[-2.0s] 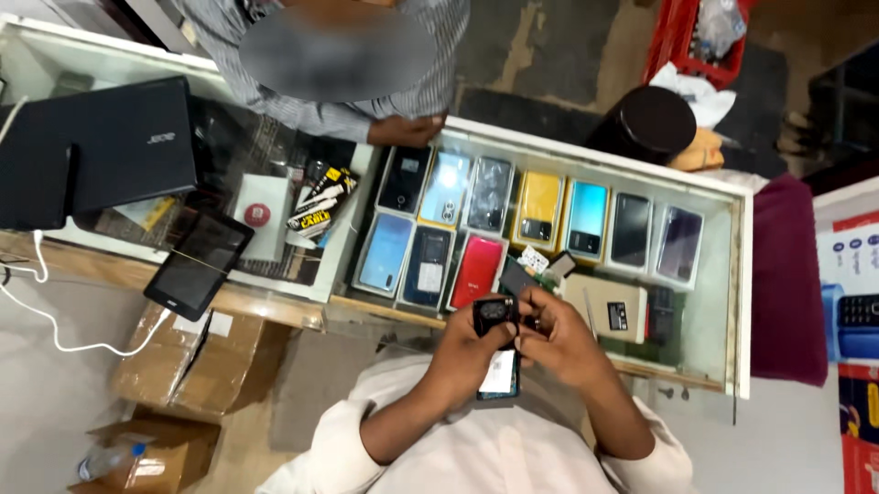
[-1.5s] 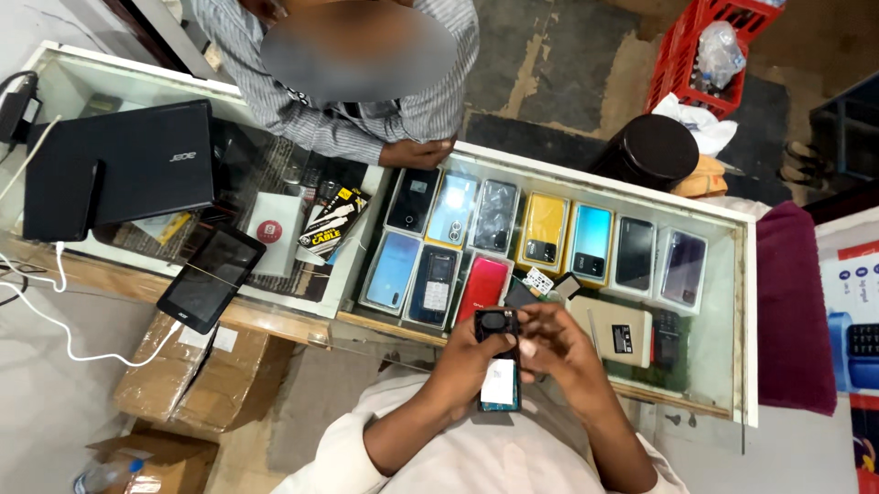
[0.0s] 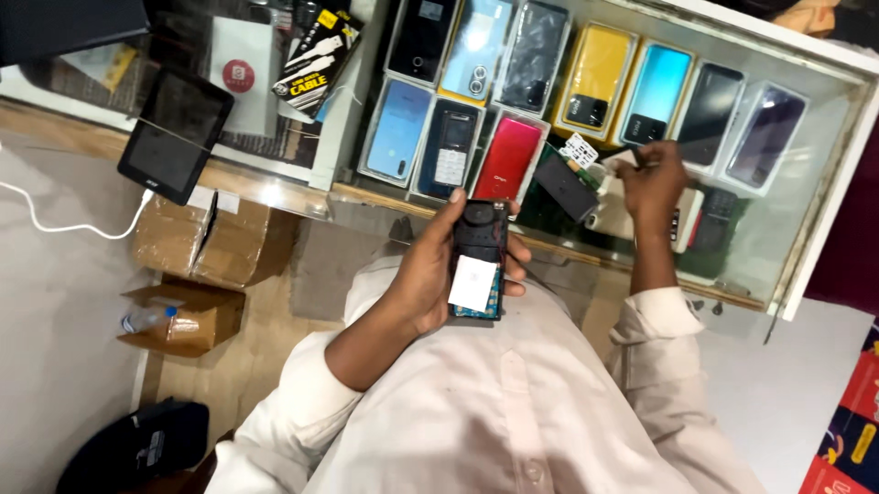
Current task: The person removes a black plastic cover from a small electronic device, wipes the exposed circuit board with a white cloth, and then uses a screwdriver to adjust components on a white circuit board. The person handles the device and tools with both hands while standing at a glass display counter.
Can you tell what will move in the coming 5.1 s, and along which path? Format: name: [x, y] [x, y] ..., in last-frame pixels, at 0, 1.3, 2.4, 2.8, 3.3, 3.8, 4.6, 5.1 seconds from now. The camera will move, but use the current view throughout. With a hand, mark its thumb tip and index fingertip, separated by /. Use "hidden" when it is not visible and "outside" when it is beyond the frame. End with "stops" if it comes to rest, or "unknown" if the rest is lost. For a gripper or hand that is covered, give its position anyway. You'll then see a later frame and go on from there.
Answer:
opened black feature phone with blue circuit board: [479, 261] [475, 287] [498, 324] [493, 302] [481, 279] [494, 252] [497, 239] [497, 249]
small beige rectangular pad: [622, 161] [482, 271] [503, 310] [499, 285] [486, 253] [505, 227] [506, 209] [511, 224]
left hand: [455, 188]/[518, 208] [452, 209]/[522, 263] [495, 291]/[522, 232] [505, 273]/[521, 218] [491, 245]/[514, 204] [489, 230]/[519, 228] [503, 219]/[525, 212] [505, 234]/[525, 227]
right hand: [609, 147]/[641, 136] [508, 248]/[505, 233] [528, 292]/[524, 275] [522, 266]/[521, 262] [506, 259]/[507, 245] [517, 237]/[520, 215] [515, 218]/[521, 202] [539, 208]/[533, 218]

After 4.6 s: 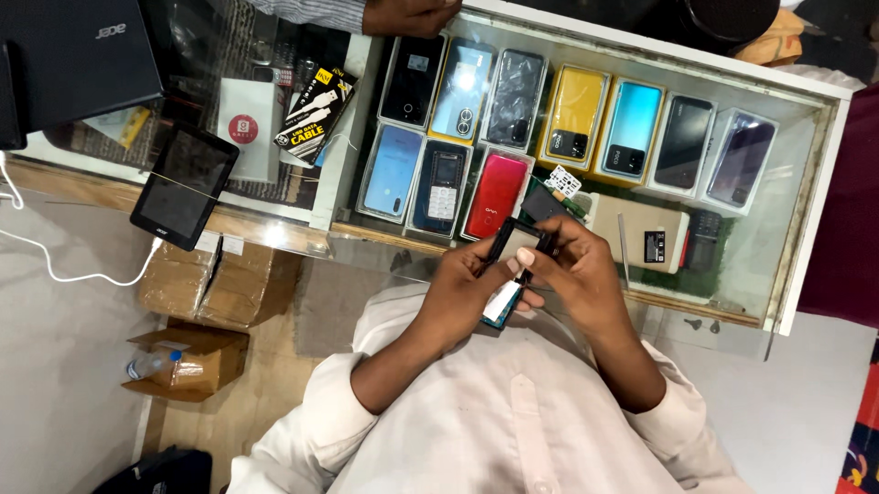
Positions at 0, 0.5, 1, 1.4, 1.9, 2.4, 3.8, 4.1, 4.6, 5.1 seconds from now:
opened black feature phone with blue circuit board: [511, 273] [511, 282] [505, 294] [504, 301] [497, 279] [515, 263] [516, 286] [498, 306] [505, 268] [533, 271]
small beige rectangular pad: [518, 248] [523, 260] [517, 273] [518, 283] [515, 266] hidden hidden hidden hidden hidden
left hand: [515, 256]/[534, 249] [518, 268]/[534, 261] [509, 280]/[528, 271] [510, 287]/[526, 283] [456, 238]/[504, 254] [500, 267]/[512, 237] [528, 295]/[535, 282] [529, 308]/[534, 299] [505, 279]/[515, 257] [542, 291]/[537, 259]
right hand: [525, 254]/[529, 240] [545, 245]/[541, 253] [526, 252]/[533, 266] [518, 253]/[535, 272] [532, 249]/[526, 243] [569, 229]/[551, 226] [517, 212]/[533, 189] [511, 251]/[516, 221] [550, 342]/[537, 333] [587, 343]/[546, 335]

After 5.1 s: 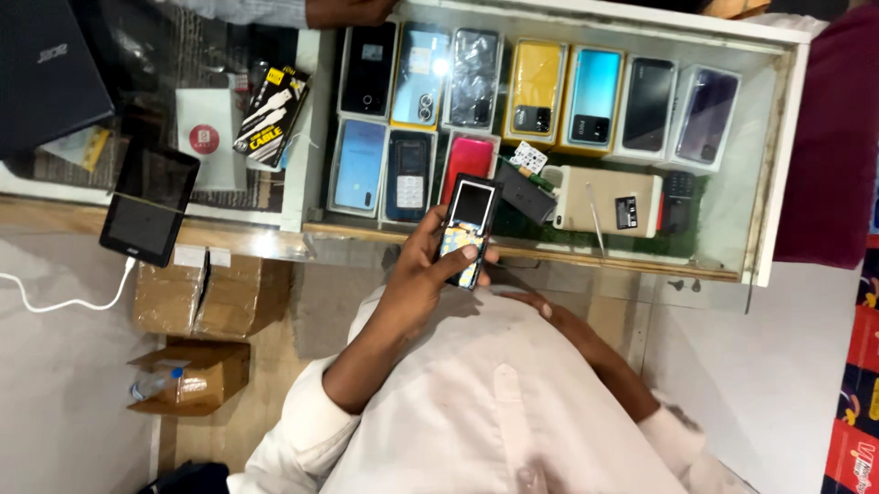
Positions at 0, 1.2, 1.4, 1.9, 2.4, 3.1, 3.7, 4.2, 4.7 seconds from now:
opened black feature phone with blue circuit board: [467, 232] [467, 245] [456, 240] [462, 253] [483, 265] [478, 284] [493, 270] [432, 216] [364, 246]
white perforated keypad sheet: [529, 158] [529, 158] [529, 158] [529, 158] [529, 158] [529, 158] [529, 158] [529, 158] [502, 157]
left hand: [476, 250]/[472, 219] [470, 243]/[484, 245] [462, 241]/[476, 241] [473, 251]/[491, 246] [494, 263]/[509, 262] [493, 281]/[506, 278] [490, 276]/[520, 255] [445, 224]/[451, 178] [317, 214]/[382, 201]
right hand: [542, 303]/[505, 300] [572, 281]/[582, 248] [507, 280]/[517, 248] [495, 267]/[493, 244] [524, 269]/[519, 251] [526, 300]/[518, 281] [574, 319]/[574, 316] [551, 274]/[558, 273] [503, 173]/[498, 152]

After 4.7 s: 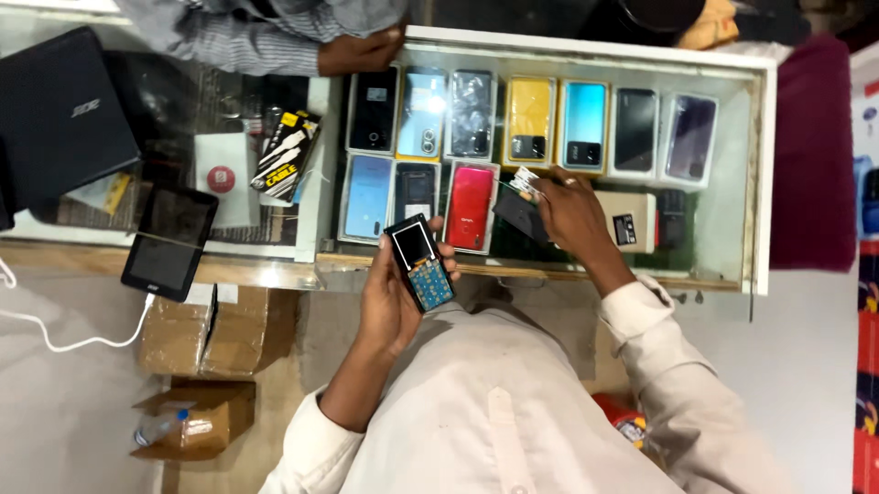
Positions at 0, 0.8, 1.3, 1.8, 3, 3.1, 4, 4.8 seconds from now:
opened black feature phone with blue circuit board: [420, 263] [445, 232] [446, 198] [454, 214] [482, 304] [477, 301] [445, 240] [453, 246]
white perforated keypad sheet: [525, 182] [567, 172] [598, 178] [524, 250] [584, 234] [583, 220] [529, 249] [525, 229]
left hand: [380, 235]/[435, 222] [412, 194]/[464, 197] [398, 168]/[454, 164] [394, 198]/[453, 177] [482, 271]/[512, 276] [477, 268]/[507, 271] [489, 246]/[467, 207] [496, 245]/[472, 211]
right hand: [535, 194]/[529, 175] [575, 172]/[582, 152] [596, 171]/[624, 144] [516, 242]/[504, 230] [542, 242]/[538, 219] [549, 237]/[545, 208] [517, 245]/[531, 245] [511, 243]/[509, 242]

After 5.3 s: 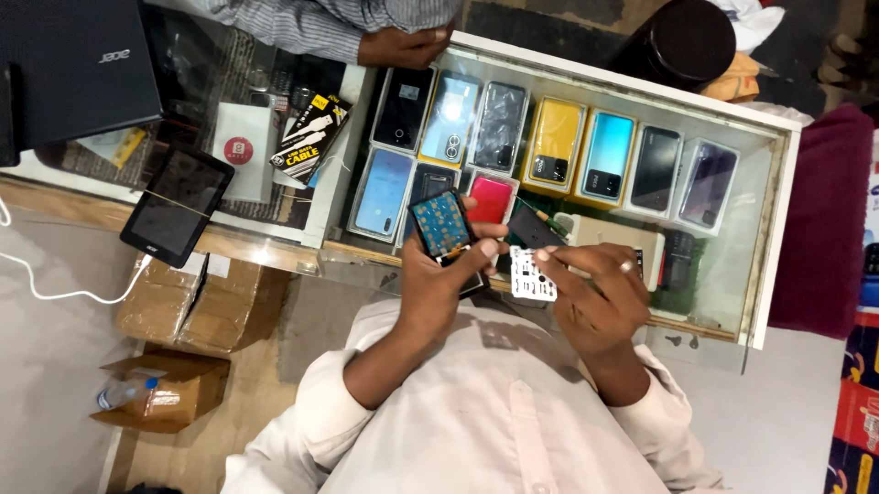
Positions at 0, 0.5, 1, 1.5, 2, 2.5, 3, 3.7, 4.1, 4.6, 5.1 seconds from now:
opened black feature phone with blue circuit board: [448, 239] [456, 265] [461, 271] [457, 255] [462, 237] [459, 238] [450, 240] [442, 235] [456, 238] [454, 236] [443, 226]
white perforated keypad sheet: [533, 273] [525, 283] [528, 287] [520, 277] [518, 256] [521, 248] [509, 241] [507, 235] [520, 244] [520, 239] [507, 224]
left hand: [490, 243]/[473, 205] [508, 286]/[489, 245] [509, 292]/[487, 252] [504, 278]/[483, 241] [504, 257]/[487, 224] [510, 252]/[490, 225] [500, 247]/[475, 221] [493, 243]/[471, 218] [507, 250]/[488, 228] [503, 247]/[486, 219] [491, 231]/[471, 207]
right hand: [557, 272]/[542, 255] [557, 266]/[554, 271] [524, 275]/[531, 251] [572, 231]/[564, 230] [524, 256]/[521, 261] [534, 269]/[532, 250] [541, 266]/[529, 265] [528, 310]/[535, 300] [530, 285]/[541, 280] [506, 269]/[507, 239] [509, 244]/[497, 246]

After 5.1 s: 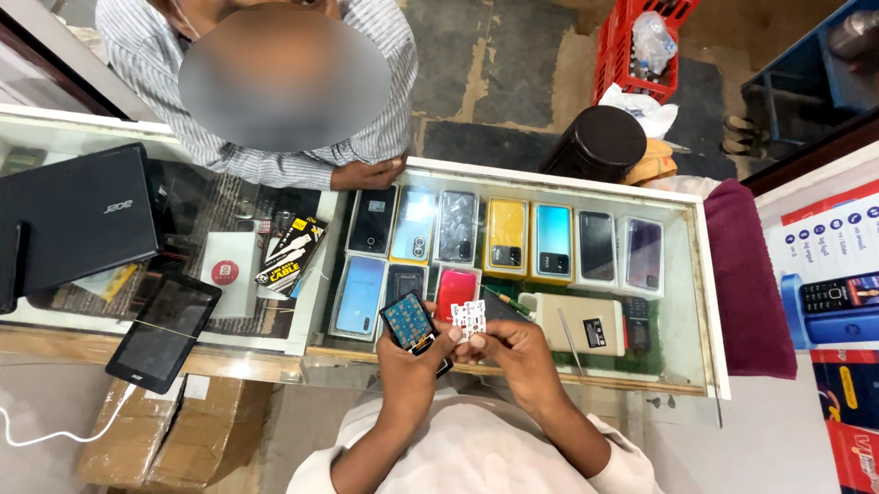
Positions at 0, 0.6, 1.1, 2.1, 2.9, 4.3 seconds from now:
opened black feature phone with blue circuit board: [413, 331] [405, 334] [426, 336] [420, 360] [415, 375] [409, 325]
white perforated keypad sheet: [468, 321] [461, 322] [482, 327] [478, 349] [474, 361] [461, 333]
left hand: [455, 330]/[436, 310] [448, 333]/[426, 313] [471, 337]/[449, 316] [464, 360]/[444, 338] [459, 374]/[440, 352] [448, 340]/[432, 319]
right hand: [474, 338]/[464, 341] [510, 363]/[510, 357] [519, 372]/[529, 366] [482, 377]/[479, 373] [468, 384]/[460, 375] [465, 324]/[466, 329]

